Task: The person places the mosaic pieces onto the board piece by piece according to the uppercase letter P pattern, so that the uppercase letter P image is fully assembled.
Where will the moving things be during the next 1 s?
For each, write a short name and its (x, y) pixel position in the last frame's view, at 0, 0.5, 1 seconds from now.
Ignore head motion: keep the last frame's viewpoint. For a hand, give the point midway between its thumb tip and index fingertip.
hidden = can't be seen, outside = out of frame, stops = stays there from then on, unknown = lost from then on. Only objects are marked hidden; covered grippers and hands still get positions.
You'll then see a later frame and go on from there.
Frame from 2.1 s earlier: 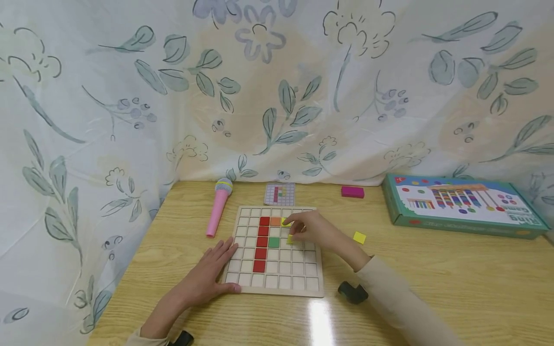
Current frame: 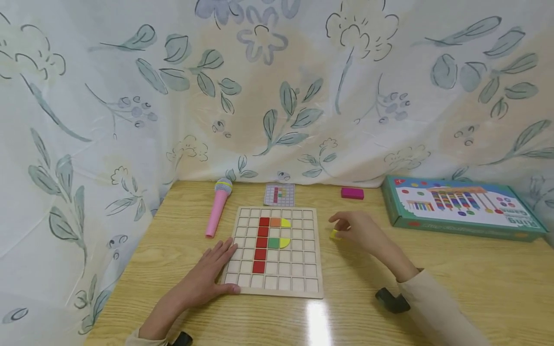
yellow square mosaic piece: (334, 235) (291, 232) hidden
right hand: (335, 230) (290, 225) unknown

